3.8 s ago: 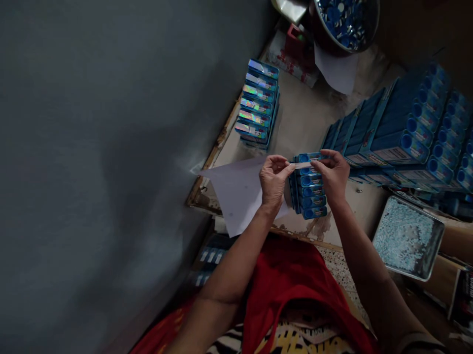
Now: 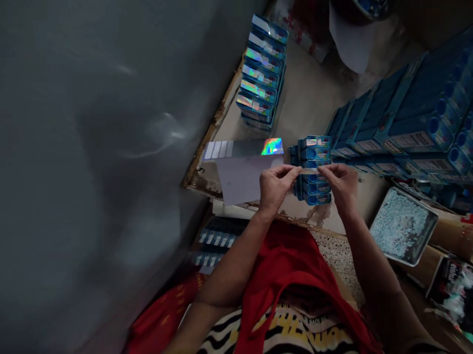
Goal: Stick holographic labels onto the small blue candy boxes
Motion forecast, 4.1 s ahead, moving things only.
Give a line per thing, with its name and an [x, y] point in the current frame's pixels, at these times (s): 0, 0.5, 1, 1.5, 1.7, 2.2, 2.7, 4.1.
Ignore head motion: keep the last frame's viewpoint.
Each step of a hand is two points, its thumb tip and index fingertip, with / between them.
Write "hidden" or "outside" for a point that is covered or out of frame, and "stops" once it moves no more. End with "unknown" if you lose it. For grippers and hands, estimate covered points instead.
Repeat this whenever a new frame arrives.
white sheet of holographic labels: [245, 169] [245, 169] [245, 169] [245, 169] [245, 169] [245, 169] [251, 171] [249, 181]
holographic label strip: [309, 171] [309, 154] stops
holographic label strip: hidden hidden [336, 161] [318, 177] [314, 182] [310, 166] stops
left hand: [302, 167]/[299, 173] [302, 151]/[299, 156] [306, 162]/[303, 161] [317, 171]/[308, 176] [308, 177]/[300, 184] [305, 161]/[298, 166] [258, 145]/[252, 142] [232, 165]/[227, 159]
right hand: [318, 167]/[318, 172] [317, 150]/[319, 155] [353, 132]/[340, 151] [324, 168]/[329, 166] [324, 178]/[335, 173] [318, 162]/[328, 160] [320, 165]/[330, 158] [256, 191]/[259, 190]

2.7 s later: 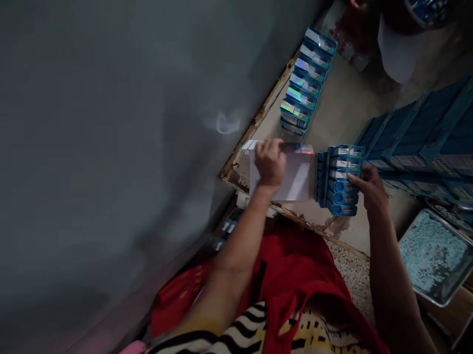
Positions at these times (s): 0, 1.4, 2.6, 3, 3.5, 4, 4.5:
white sheet of holographic labels: [282, 172] [277, 181] [278, 177] [278, 177] [278, 177] [273, 177] [273, 188]
holographic label strip: hidden [286, 189] [339, 187] stops
holographic label strip: hidden hidden [352, 203] [351, 215] [338, 200] stops
left hand: [291, 149]/[287, 146] [265, 165]/[262, 159] [333, 184]/[317, 186] [350, 217]/[340, 214] [332, 197]/[327, 202] [305, 170]/[296, 161] [268, 179]/[271, 182]
right hand: [351, 175]/[361, 169] [286, 192]/[287, 191] [352, 182]/[366, 187] [355, 189]/[362, 196] [348, 197]/[358, 191] [356, 192]/[369, 188] [285, 169]/[277, 154]

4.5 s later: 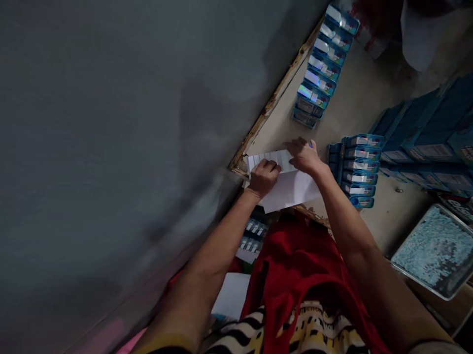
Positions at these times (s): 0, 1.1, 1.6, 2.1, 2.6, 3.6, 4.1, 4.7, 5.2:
white sheet of holographic labels: [284, 180] [285, 196] [286, 179] [289, 175] stops
pack of six blue candy boxes: [361, 170] [361, 170] [361, 170] [361, 170] [361, 170] [360, 172] [354, 113] [338, 35] [338, 35]
holographic label strip: [361, 141] [361, 141] [361, 141] [361, 141] [361, 141] [361, 141] [366, 46] outside outside
holographic label strip: [360, 153] [360, 153] [360, 153] [360, 153] [360, 153] [360, 153] [357, 74] outside outside
holographic label strip: [358, 165] [358, 165] [358, 165] [358, 165] [358, 165] [358, 165] [350, 96] [347, 2] [347, 2]
holographic label strip: [357, 178] [357, 178] [357, 178] [357, 178] [357, 178] [357, 178] [347, 121] [337, 24] [337, 24]
holographic label strip: [356, 190] [356, 190] [356, 190] [356, 190] [356, 190] [356, 190] [340, 142] [325, 48] [325, 48]
holographic label strip: hidden hidden [290, 185] [350, 211] [349, 203] [353, 200] [334, 159] [317, 68] [317, 68]
holographic label strip: hidden hidden hidden hidden [352, 221] [373, 207] [367, 175] [355, 142] [348, 160]
left hand: [278, 171]/[280, 175] [279, 174]/[277, 173] [277, 158]/[274, 154] [350, 210]/[339, 206] [346, 204]/[341, 207] unknown
right hand: [296, 160]/[287, 145] [293, 184]/[284, 168] [300, 194]/[299, 191] unknown

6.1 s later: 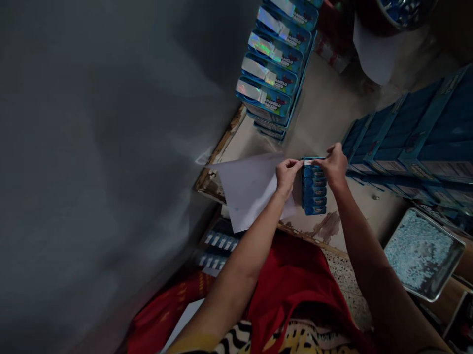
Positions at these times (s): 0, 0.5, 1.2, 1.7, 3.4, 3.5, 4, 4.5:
white sheet of holographic labels: [250, 189] [259, 194] [253, 212] [248, 206] [249, 196] stops
holographic label strip: hidden hidden hidden [264, 189] [307, 190] [308, 179] [308, 172] [309, 173]
left hand: [304, 160]/[301, 164] [241, 169]/[244, 170] [258, 180]/[256, 182] [251, 181]/[253, 183] [305, 189]/[298, 188] [306, 178]/[299, 179] [307, 171]/[298, 170] [323, 193]/[317, 191]
right hand: [315, 159]/[327, 153] [320, 159]/[324, 153] [267, 170]/[264, 171] [270, 198]/[268, 193] [313, 187]/[316, 193] [317, 177]/[317, 183] [315, 170]/[324, 170] [318, 164]/[330, 176]

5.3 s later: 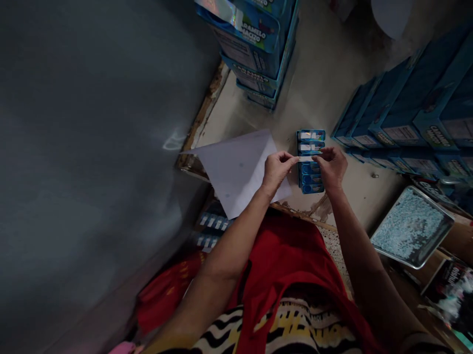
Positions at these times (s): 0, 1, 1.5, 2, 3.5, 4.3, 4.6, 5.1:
white sheet of holographic labels: [236, 171] [244, 184] [246, 190] [241, 202] [228, 170] stops
holographic label strip: hidden hidden hidden hidden hidden [318, 191] [309, 191] [306, 181]
left hand: [298, 157]/[293, 161] [251, 173]/[247, 164] [250, 163]/[250, 162] [245, 163]/[246, 159] [302, 168]/[298, 169] [321, 195]/[312, 194] [307, 193]/[297, 196] [301, 179]/[296, 182]
right hand: [314, 155]/[320, 152] [269, 154]/[260, 147] [259, 146]/[255, 144] [266, 170]/[257, 163] [313, 166]/[315, 171] [314, 168]/[324, 178] [315, 187]/[325, 184] [314, 179]/[322, 175]

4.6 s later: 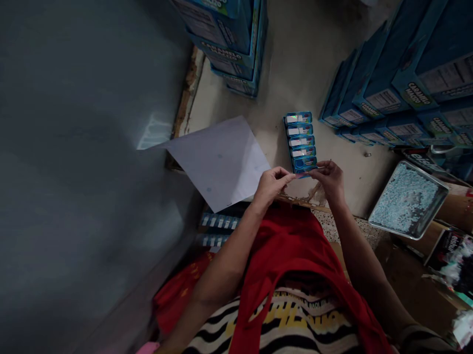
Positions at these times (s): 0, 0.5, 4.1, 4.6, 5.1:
white backing sheet with shiny strips: hidden hidden [440, 24] [440, 24] outside
left hand: [300, 175]/[291, 180] [294, 164]/[289, 168] unknown

